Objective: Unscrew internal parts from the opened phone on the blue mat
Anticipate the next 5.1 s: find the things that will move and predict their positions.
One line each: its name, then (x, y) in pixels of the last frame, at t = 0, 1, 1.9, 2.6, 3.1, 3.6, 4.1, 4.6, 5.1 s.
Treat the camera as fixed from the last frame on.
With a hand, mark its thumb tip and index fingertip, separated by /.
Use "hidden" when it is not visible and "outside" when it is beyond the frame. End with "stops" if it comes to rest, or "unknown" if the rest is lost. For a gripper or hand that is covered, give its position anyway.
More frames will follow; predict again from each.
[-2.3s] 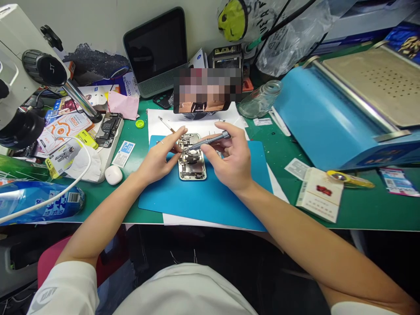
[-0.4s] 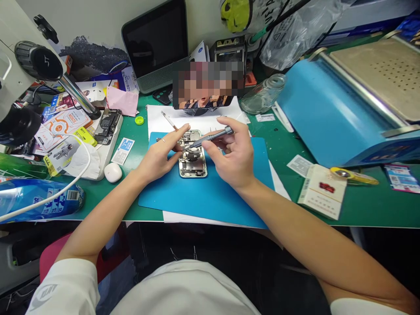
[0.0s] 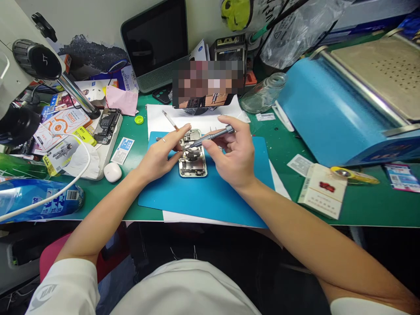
gray precision screwdriver: (210, 136) (211, 135) (211, 136) (203, 152) (202, 155) stops
left hand: (181, 152)/(194, 126) (183, 152)/(195, 126) (183, 154)/(194, 125) (183, 161)/(185, 124) (184, 165)/(186, 126) stops
right hand: (204, 145)/(215, 119) (202, 143)/(217, 120) (204, 143)/(218, 119) (200, 157)/(203, 130) (200, 159)/(197, 136) (200, 160)/(195, 139) (201, 160)/(194, 142) (200, 159)/(190, 140) (196, 162)/(189, 145)

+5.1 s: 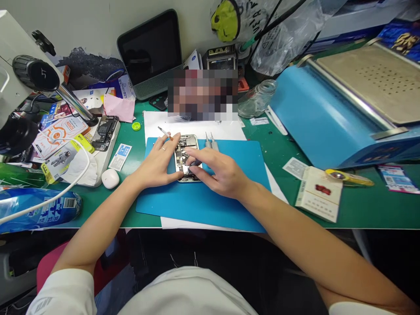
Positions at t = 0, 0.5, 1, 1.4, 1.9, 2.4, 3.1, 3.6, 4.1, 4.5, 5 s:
gray precision screwdriver: (195, 164) (194, 165) (194, 164) (193, 165) (194, 167) (193, 164) (193, 165) (192, 165) (193, 164) (189, 165) (182, 170)
lit cigarette: (164, 132) (164, 132) (163, 132) (164, 132) (164, 132) (165, 132) (164, 131) (165, 132) (154, 125) (147, 122) (145, 122)
right hand: (192, 168)/(184, 152) (192, 169)/(182, 159) (192, 169)/(184, 160) (193, 169)/(182, 159) (190, 171)/(182, 158) (192, 168)/(182, 156) (191, 169)/(182, 156) (193, 166)/(180, 155) (192, 168)/(182, 154) (187, 170)/(189, 160) (181, 175)/(184, 172)

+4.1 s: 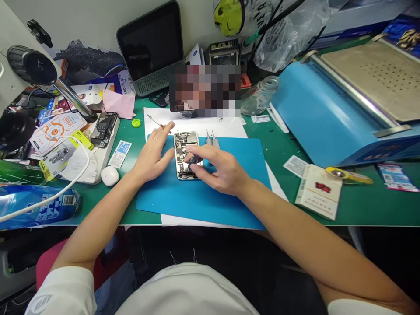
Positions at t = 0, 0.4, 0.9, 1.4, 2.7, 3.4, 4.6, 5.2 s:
gray precision screwdriver: (194, 161) (191, 162) (183, 167) (177, 171) (202, 142) (202, 142) (206, 142) (205, 141)
lit cigarette: (155, 122) (148, 118) (145, 118) (147, 117) (165, 123) stops
left hand: (175, 151)/(178, 123) (160, 140)/(167, 121) (158, 139)/(166, 122) (159, 140)/(167, 122) (175, 155)/(187, 130) stops
right hand: (193, 165)/(184, 150) (188, 168)/(190, 157) (182, 172)/(185, 169) (177, 177)/(177, 173) (199, 145)/(207, 130) stops

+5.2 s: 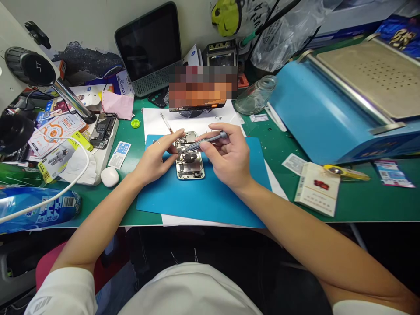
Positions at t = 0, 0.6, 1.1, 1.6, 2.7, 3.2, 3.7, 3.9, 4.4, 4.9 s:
gray precision screwdriver: (205, 141) (205, 141) (209, 140) (197, 155) (185, 163) (187, 159) (186, 157) (186, 158) (191, 162) (194, 159)
lit cigarette: (167, 123) (168, 122) (166, 123) (160, 127) (163, 129) (164, 126) (162, 128) (162, 128) (172, 101) (177, 87)
left hand: (176, 155)/(188, 130) (177, 155)/(191, 132) (177, 157)/(188, 128) (180, 159)/(178, 128) (182, 161)/(180, 133) (181, 159)/(180, 133) (178, 160)/(179, 133) (178, 159)/(179, 132) (178, 134)/(185, 107) (179, 124)/(190, 93)
right hand: (200, 145)/(207, 130) (198, 145)/(209, 130) (202, 142)/(212, 127) (192, 159)/(194, 141) (185, 166)/(172, 155) (182, 166)/(172, 152) (182, 165)/(175, 146) stops

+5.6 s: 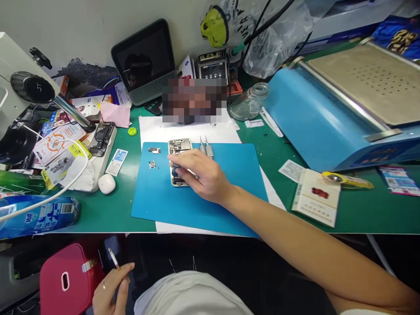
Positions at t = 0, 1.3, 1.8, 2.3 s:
lit cigarette: (114, 259) (123, 277) (123, 270) (122, 276)
left hand: (122, 278)/(128, 267) (134, 276)/(132, 278) (129, 277)/(132, 274) (128, 278)/(130, 277)
right hand: (177, 171)/(166, 158) (174, 167)/(165, 158) (173, 169)/(162, 160) (180, 169)/(175, 158)

